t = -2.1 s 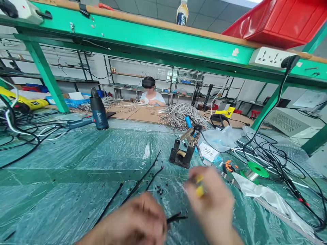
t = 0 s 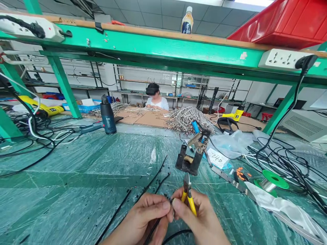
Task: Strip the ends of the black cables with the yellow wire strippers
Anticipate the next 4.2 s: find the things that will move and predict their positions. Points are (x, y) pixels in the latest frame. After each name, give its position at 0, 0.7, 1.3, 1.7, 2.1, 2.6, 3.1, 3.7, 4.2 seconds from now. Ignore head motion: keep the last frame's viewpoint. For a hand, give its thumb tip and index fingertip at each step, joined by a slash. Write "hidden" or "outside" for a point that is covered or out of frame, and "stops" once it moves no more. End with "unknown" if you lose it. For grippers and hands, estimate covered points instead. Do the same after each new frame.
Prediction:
yellow-handled wire strippers: (189, 195) (190, 197) (184, 197) (176, 201) (174, 200) (174, 203) (177, 202) (176, 201) (174, 203)
black cable: (159, 216) (163, 205) (150, 198) (148, 197) (150, 200) stops
left hand: (172, 201)/(174, 223) (168, 196)/(171, 217) (164, 191)/(166, 198) (160, 192)/(163, 197) (159, 197)/(164, 196) (158, 198)/(162, 193) (160, 198)/(165, 196) (163, 194)/(166, 196) (162, 195)/(165, 196)
right hand: (174, 201)/(173, 208) (174, 200)/(173, 208) (180, 200)/(181, 188) (175, 204)/(176, 192) (173, 205)/(175, 192) (172, 206)/(173, 193) (171, 204)/(171, 201) (174, 203)/(172, 193) (175, 206)/(174, 188)

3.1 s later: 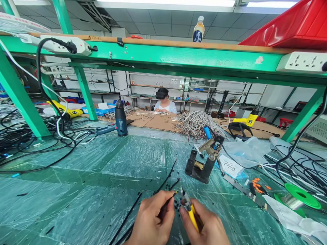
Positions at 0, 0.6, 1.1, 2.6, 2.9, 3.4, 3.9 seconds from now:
yellow-handled wire strippers: (190, 209) (189, 207) (186, 209) (186, 210) (201, 204) (193, 196) (205, 183)
black cable: (166, 205) (165, 204) (163, 205) (165, 206) (164, 203) (167, 196) (165, 193)
left hand: (173, 202)/(177, 201) (176, 199)/(179, 202) (175, 200)/(177, 201) (171, 203)/(178, 195) (173, 201)/(178, 198) (174, 192)/(178, 203) (169, 187)/(170, 188)
right hand: (184, 210)/(183, 207) (186, 210)/(184, 199) (187, 213)/(186, 194) (185, 213)/(184, 196) (191, 202)/(189, 192) (185, 194)/(182, 194) (202, 184)/(194, 178)

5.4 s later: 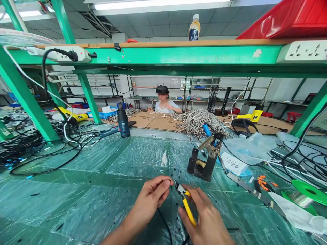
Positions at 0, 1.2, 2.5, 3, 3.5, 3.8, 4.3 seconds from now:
black cable: (161, 215) (161, 224) (159, 226) (160, 225) (160, 226) (157, 222) (158, 225)
left hand: (172, 179)/(174, 185) (172, 189)/(171, 204) (171, 191)/(168, 206) (172, 192)/(163, 209) (173, 190)/(170, 201) (168, 181)/(170, 186) (170, 184)/(169, 200)
right hand: (183, 208)/(183, 187) (183, 215)/(178, 191) (188, 210)/(182, 188) (193, 212)/(180, 188) (187, 211)/(181, 189) (186, 210)/(183, 187) (184, 205)/(184, 181)

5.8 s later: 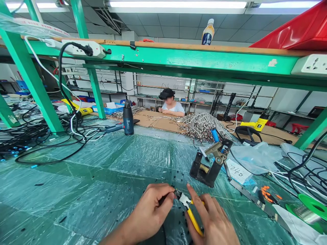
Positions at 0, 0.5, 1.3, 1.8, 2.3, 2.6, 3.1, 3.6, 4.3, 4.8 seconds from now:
yellow-handled wire strippers: (188, 206) (189, 213) (189, 210) (188, 208) (188, 208) (189, 206) (189, 210) (195, 210) (205, 210) (204, 201)
black cable: (165, 234) (166, 230) (165, 228) (166, 229) (166, 228) (166, 231) (164, 232) (163, 231) (175, 224) (175, 231)
left hand: (175, 193)/(166, 209) (178, 193)/(172, 211) (176, 191)/(175, 207) (177, 192)/(172, 210) (177, 191)/(175, 209) (177, 193)/(177, 208) (178, 194)/(179, 207) (178, 194)/(182, 198) (190, 204)/(191, 221) (192, 204)/(191, 231)
right hand: (191, 213)/(190, 186) (183, 228)/(178, 204) unknown

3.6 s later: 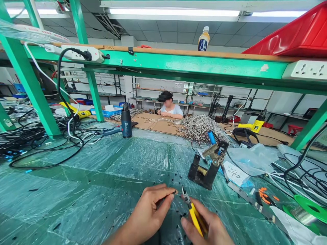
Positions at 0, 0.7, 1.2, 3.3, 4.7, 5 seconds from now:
yellow-handled wire strippers: (192, 214) (202, 214) (201, 204) (191, 209) hidden hidden
black cable: (159, 235) (172, 228) (172, 236) (162, 212) (163, 202) (162, 197)
left hand: (175, 197)/(179, 201) (187, 207)/(188, 225) (189, 207)/(188, 235) (176, 192)/(178, 203) (177, 196)/(175, 212) (177, 194)/(178, 206)

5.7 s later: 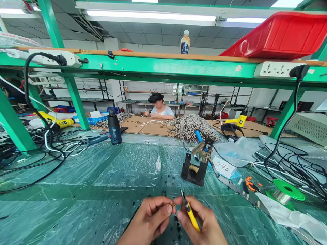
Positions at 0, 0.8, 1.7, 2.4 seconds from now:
yellow-handled wire strippers: (189, 210) (191, 208) (184, 210) (179, 213)
black cable: (168, 208) (167, 217) (154, 238) (153, 213)
left hand: (174, 204)/(176, 218) (176, 209)/(176, 232) (169, 196)/(174, 205) (169, 205)/(170, 217)
right hand: (179, 212)/(175, 205) (179, 210)/(179, 211) (178, 212)/(177, 210) (185, 222)/(176, 209)

